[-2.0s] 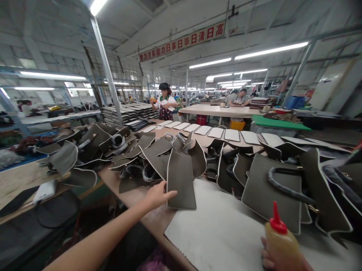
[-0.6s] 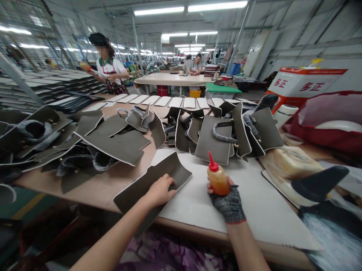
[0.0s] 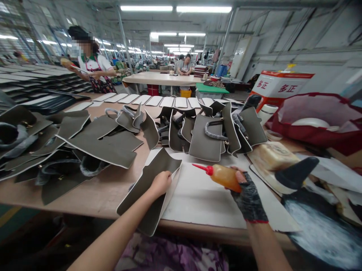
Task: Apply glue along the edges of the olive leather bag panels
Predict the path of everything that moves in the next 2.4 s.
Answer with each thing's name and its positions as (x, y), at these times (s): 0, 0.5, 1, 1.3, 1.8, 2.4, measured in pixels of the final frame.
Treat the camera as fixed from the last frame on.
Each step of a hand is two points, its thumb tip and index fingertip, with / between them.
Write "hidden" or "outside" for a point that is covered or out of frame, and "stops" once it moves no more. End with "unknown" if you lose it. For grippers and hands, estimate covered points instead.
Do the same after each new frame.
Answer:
glue squeeze bottle with red nozzle: (224, 177) (205, 173) (203, 172) (202, 176) (200, 192) (197, 210)
right hand: (237, 172)/(234, 168) (211, 170)/(213, 165) (208, 169)/(211, 164) (208, 171)/(211, 168) (207, 186)/(209, 183) (204, 201)/(205, 198)

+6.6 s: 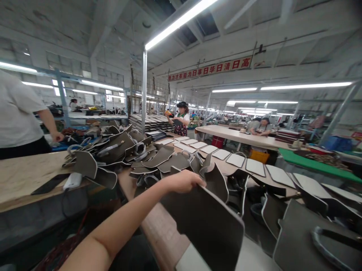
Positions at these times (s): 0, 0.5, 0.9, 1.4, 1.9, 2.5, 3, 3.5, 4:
olive leather bag panel: (206, 224) (198, 230) (200, 228) (173, 163) (209, 247) (207, 247) stops
left hand: (194, 191)/(204, 196) (224, 248)/(213, 233) (220, 248)/(216, 244) (177, 176)/(177, 169) outside outside (227, 267)/outside stops

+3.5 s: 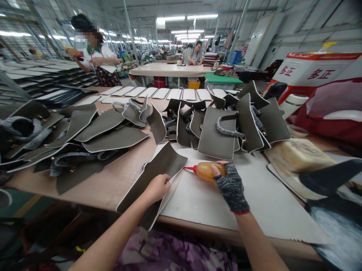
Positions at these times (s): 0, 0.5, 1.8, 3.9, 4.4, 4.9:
glue squeeze bottle with red nozzle: (209, 171) (207, 182) (205, 210) hidden hidden (219, 183)
olive leather bag panel: (153, 182) (152, 183) (153, 185) (200, 108) stops
olive leather bag panel: (101, 124) (101, 124) (101, 124) (101, 124) (100, 123) (106, 135)
left hand: (167, 184)/(172, 185) (167, 185)/(172, 185) (169, 186)/(173, 187) (182, 116)/(181, 107) (82, 129)/(86, 132) (104, 161)/(111, 158)
right hand: (215, 167)/(219, 164) (213, 176)/(216, 174) (216, 197)/(213, 197) unknown

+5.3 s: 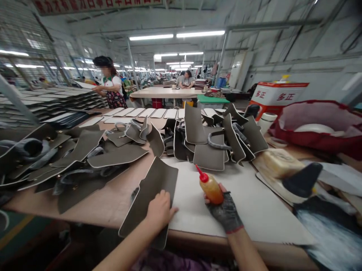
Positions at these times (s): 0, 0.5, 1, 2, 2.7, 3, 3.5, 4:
glue squeeze bottle with red nozzle: (211, 188) (206, 190) (208, 187) (198, 178) (196, 181) (197, 189) (197, 207) (208, 205)
left hand: (175, 208)/(169, 203) (170, 198)/(168, 198) (172, 196)/(169, 197) (165, 196)/(169, 195) (166, 196)/(170, 195) (166, 196)/(170, 194) (166, 197)/(170, 195) (169, 195)/(172, 194)
right hand: (218, 186)/(212, 186) (215, 184)/(213, 184) (217, 180)/(214, 177) (203, 172)/(205, 170) (200, 174)/(202, 172) (201, 181)/(203, 179) (203, 196)/(204, 194) (214, 191)/(209, 193)

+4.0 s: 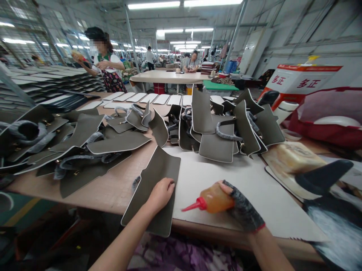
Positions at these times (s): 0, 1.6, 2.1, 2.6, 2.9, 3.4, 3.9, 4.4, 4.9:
glue squeeze bottle with red nozzle: (215, 199) (228, 178) (223, 178) (218, 178) (220, 180) (211, 182) (203, 182) (189, 166) (188, 160)
olive leather bag panel: (153, 190) (273, 78) (278, 135) stops
olive leather bag panel: (119, 142) (119, 142) (119, 142) (96, 161) (152, 182) (147, 182) (141, 189) stops
left hand: (172, 185)/(175, 184) (259, 71)/(246, 59) (176, 139)/(178, 130) (114, 159)/(116, 160) (168, 198)/(170, 199) (167, 180)/(161, 178) (156, 184)/(158, 186) stops
right hand: (222, 184)/(217, 186) (235, 175)/(223, 174) unknown

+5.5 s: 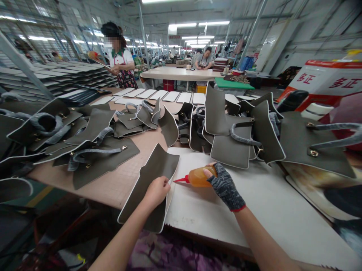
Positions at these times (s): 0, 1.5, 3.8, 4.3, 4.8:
glue squeeze bottle with red nozzle: (200, 177) (229, 184) hidden (230, 183) (227, 182)
olive leather bag panel: (150, 187) (149, 191) (238, 143) stops
olive leather bag panel: (105, 161) (105, 161) (112, 144) (163, 184) (163, 183)
left hand: (166, 185)/(169, 187) (169, 181)/(175, 172) (89, 142)/(95, 136) (177, 186)/(174, 181) (181, 190)/(176, 185)
right hand: (206, 170)/(208, 168) (239, 182)/(227, 177) unknown

